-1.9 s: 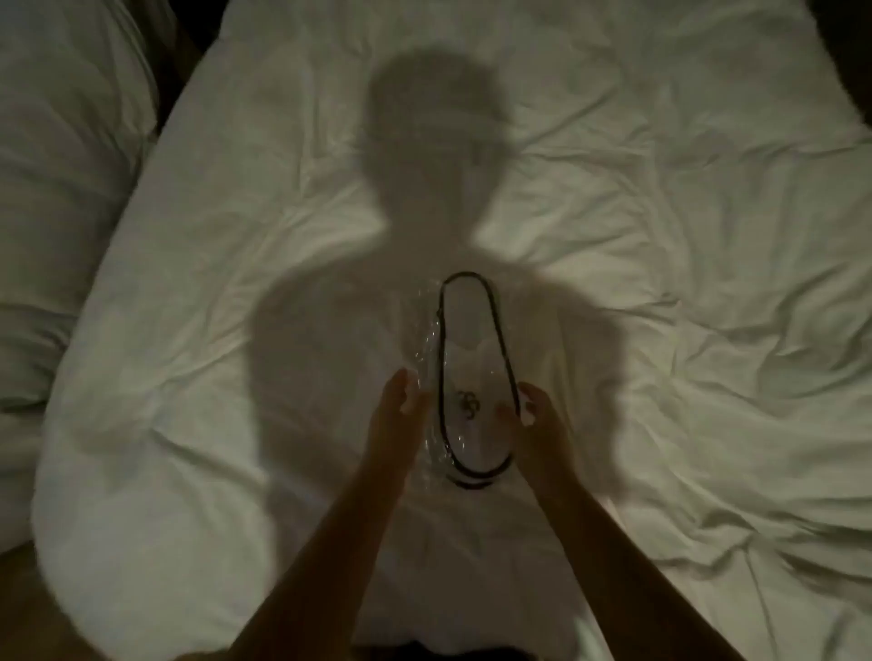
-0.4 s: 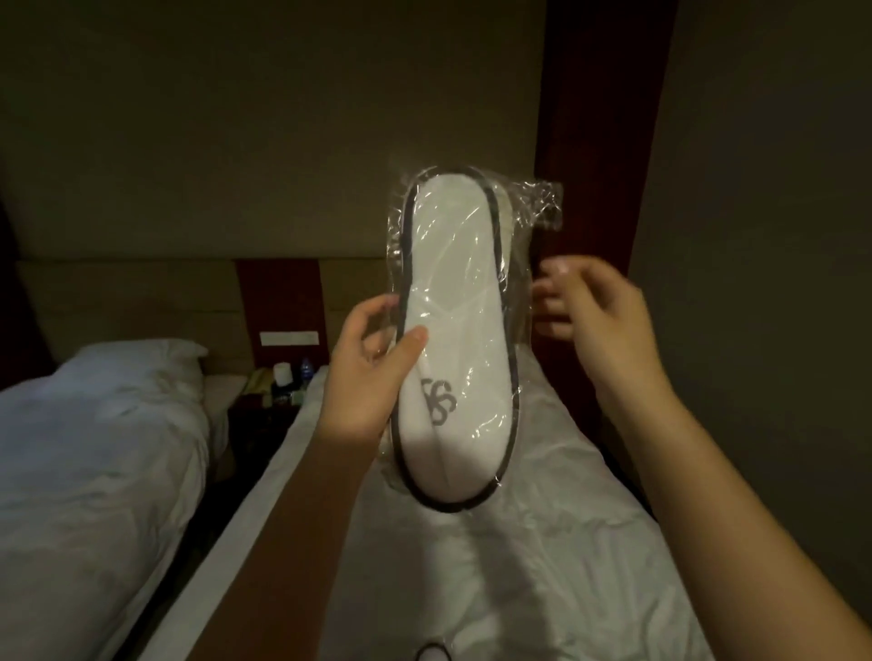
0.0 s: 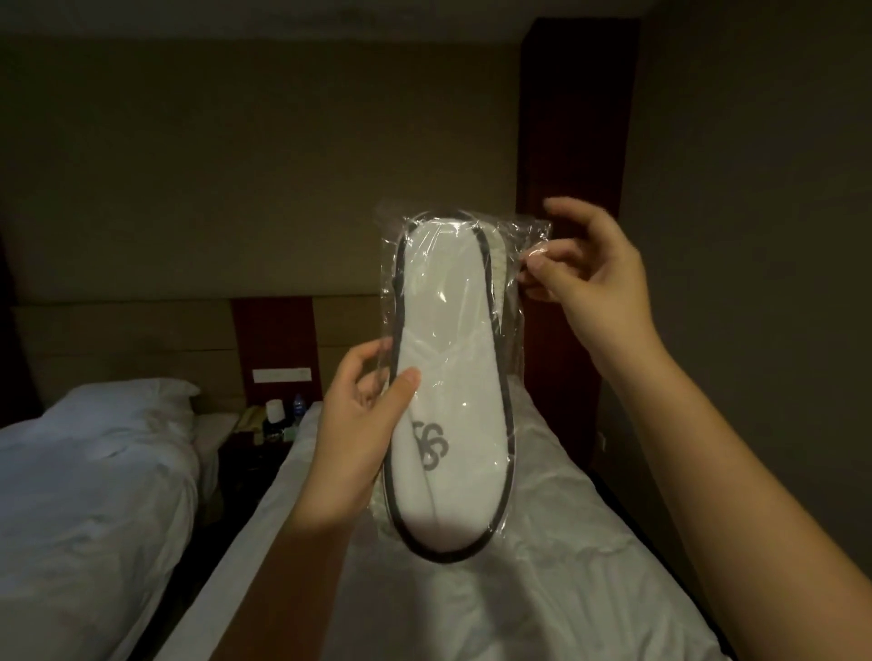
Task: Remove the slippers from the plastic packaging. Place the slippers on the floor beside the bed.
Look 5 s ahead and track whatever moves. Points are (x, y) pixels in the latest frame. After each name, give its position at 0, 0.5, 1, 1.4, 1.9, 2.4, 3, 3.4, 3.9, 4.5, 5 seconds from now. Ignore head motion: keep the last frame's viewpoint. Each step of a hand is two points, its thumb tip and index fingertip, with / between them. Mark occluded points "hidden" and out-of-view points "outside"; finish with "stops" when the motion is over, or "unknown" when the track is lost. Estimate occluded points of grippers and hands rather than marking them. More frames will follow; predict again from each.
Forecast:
white slipper with dark trim: (450, 388) (450, 402) (447, 412) (434, 411) (482, 314) (523, 351) (563, 333) (494, 335) (442, 338) (468, 393) (438, 384)
white slipper with dark trim: (497, 273) (520, 287) (463, 297) (417, 304) (361, 313) (433, 300) (489, 278) (433, 258) (386, 240) (476, 270) (474, 312)
clear plastic slipper bag: (454, 375) (463, 367) (458, 377) (441, 383) (365, 383) (324, 400) (334, 481) (461, 565) (464, 502) (407, 536) (450, 543)
left hand: (413, 372)/(402, 342) (420, 392)/(408, 360) (414, 403)/(402, 368) (399, 409)/(389, 367) (338, 400)/(319, 351) (197, 373)/(222, 365) (326, 432)/(329, 433) (442, 419)/(425, 397) (400, 355)/(400, 351) (410, 360)/(407, 347) (424, 353)/(422, 343)
right hand: (533, 259)/(541, 215) (574, 182)/(576, 190) (542, 184)/(543, 168) (468, 279)/(473, 254) (604, 217)/(603, 217) (654, 314)/(648, 317) (696, 325)/(694, 323) (640, 348)/(627, 345) (577, 385)/(585, 341) (521, 345)/(506, 350) (482, 366)/(478, 357)

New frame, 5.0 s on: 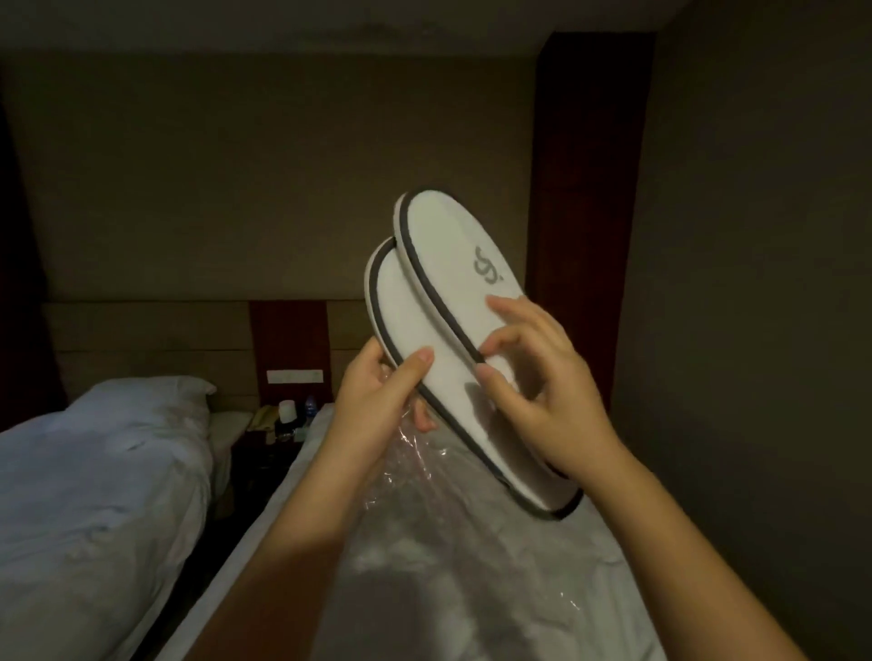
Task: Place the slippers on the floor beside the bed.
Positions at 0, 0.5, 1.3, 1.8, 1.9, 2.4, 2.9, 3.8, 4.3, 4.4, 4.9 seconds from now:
white slipper with dark trim: (443, 379) (450, 396) (730, 512) outside outside outside outside outside outside outside outside
white slipper with dark trim: (477, 313) (519, 357) outside outside outside outside outside outside outside outside outside
clear plastic slipper bag: (450, 525) (424, 518) (653, 625) outside outside outside outside outside outside outside outside
left hand: (430, 350)/(429, 342) (424, 352)/(423, 343) (685, 445)/(687, 441) outside outside outside outside outside outside outside outside
right hand: (483, 362)/(480, 354) (518, 369)/(536, 339) outside outside outside outside outside outside outside outside outside

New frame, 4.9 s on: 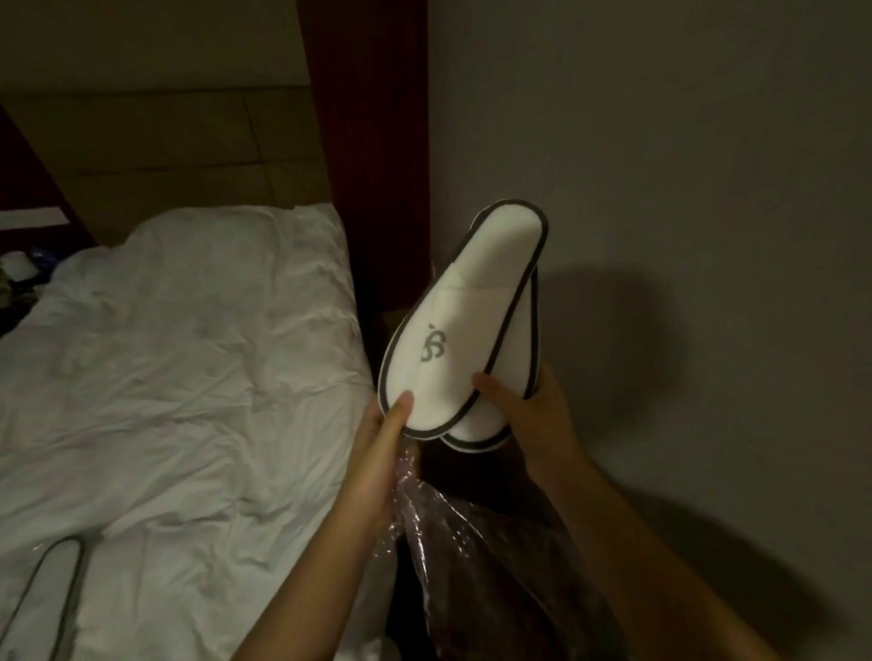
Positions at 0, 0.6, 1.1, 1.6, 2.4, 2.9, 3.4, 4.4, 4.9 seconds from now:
white slipper with dark trim: (510, 361) (499, 365) (479, 459) (491, 545) (475, 614) (475, 621) (477, 623) (478, 632) (478, 636)
white slipper with dark trim: (463, 322) (423, 367) (425, 483) (447, 571) (438, 633) (439, 637) (438, 638) (441, 649) (443, 654)
clear plastic slipper bag: (484, 566) (466, 591) (486, 640) outside outside outside outside outside outside
left hand: (418, 394)/(425, 388) (415, 463)/(414, 471) (431, 552)/(430, 553) (454, 622)/(451, 619) outside outside outside outside/(451, 659) outside
right hand: (475, 378)/(503, 346) (514, 416)/(519, 389) (496, 501)/(501, 486) (504, 575)/(510, 564) (485, 642)/(495, 631) (484, 649)/(500, 639) (487, 655)/(510, 640) outside/(480, 647) outside/(482, 651)

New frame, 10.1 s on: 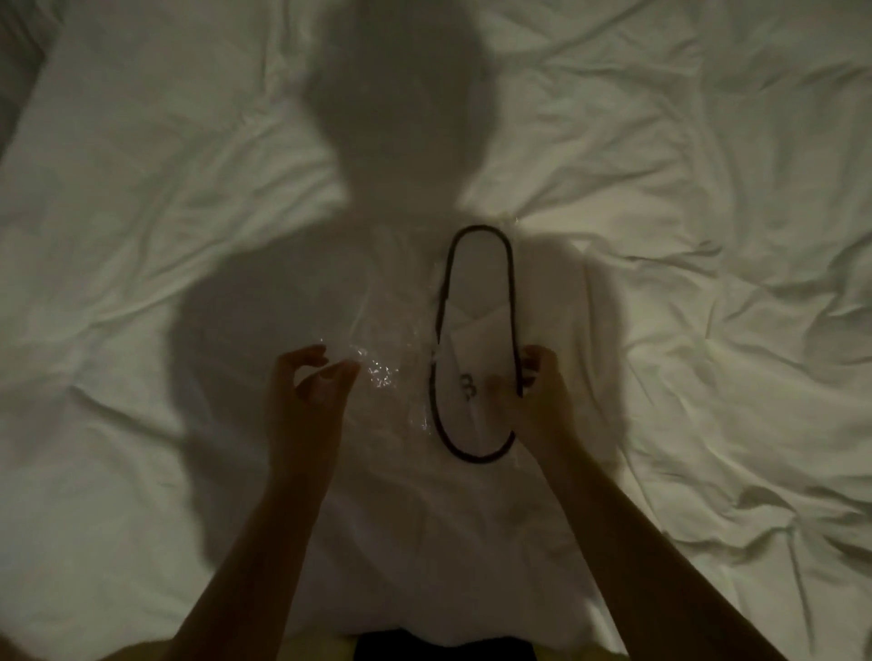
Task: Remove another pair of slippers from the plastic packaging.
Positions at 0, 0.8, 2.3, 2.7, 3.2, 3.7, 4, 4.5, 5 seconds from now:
white slipper with dark trim and folded logo: (477, 346) (567, 275) hidden hidden hidden hidden hidden hidden hidden
clear plastic slipper bag: (473, 346) (560, 272) hidden hidden hidden hidden hidden hidden hidden
left hand: (354, 365)/(328, 354) (405, 365)/(397, 352) unknown
right hand: (489, 376)/(524, 348) (582, 316)/(603, 293) unknown

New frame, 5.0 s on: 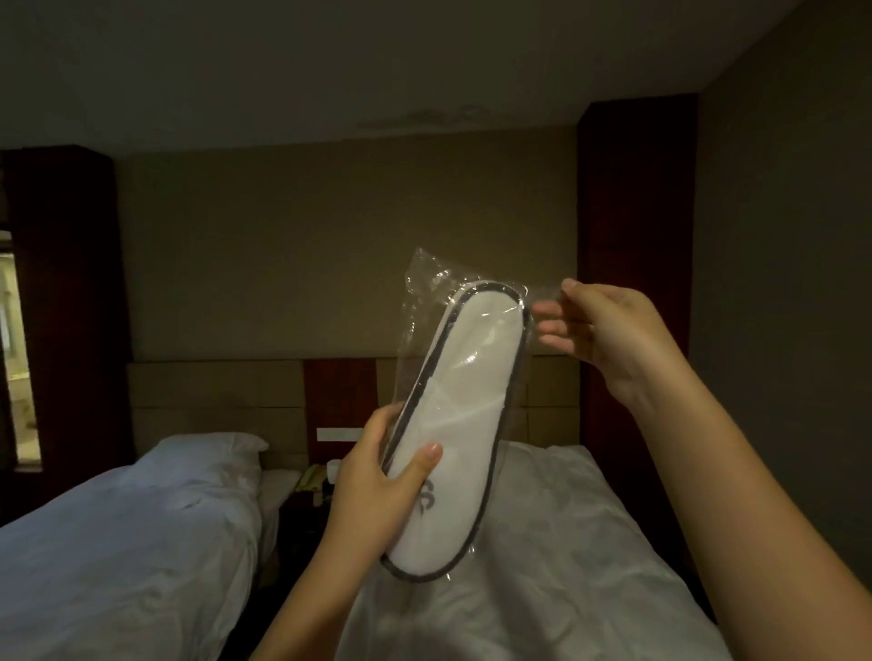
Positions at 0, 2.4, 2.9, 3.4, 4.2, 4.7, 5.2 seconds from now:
white slipper with dark trim and folded logo: (454, 431) hidden hidden hidden (511, 501) (523, 576) (544, 646)
white slipper with dark trim: hidden hidden hidden hidden hidden (464, 575) outside

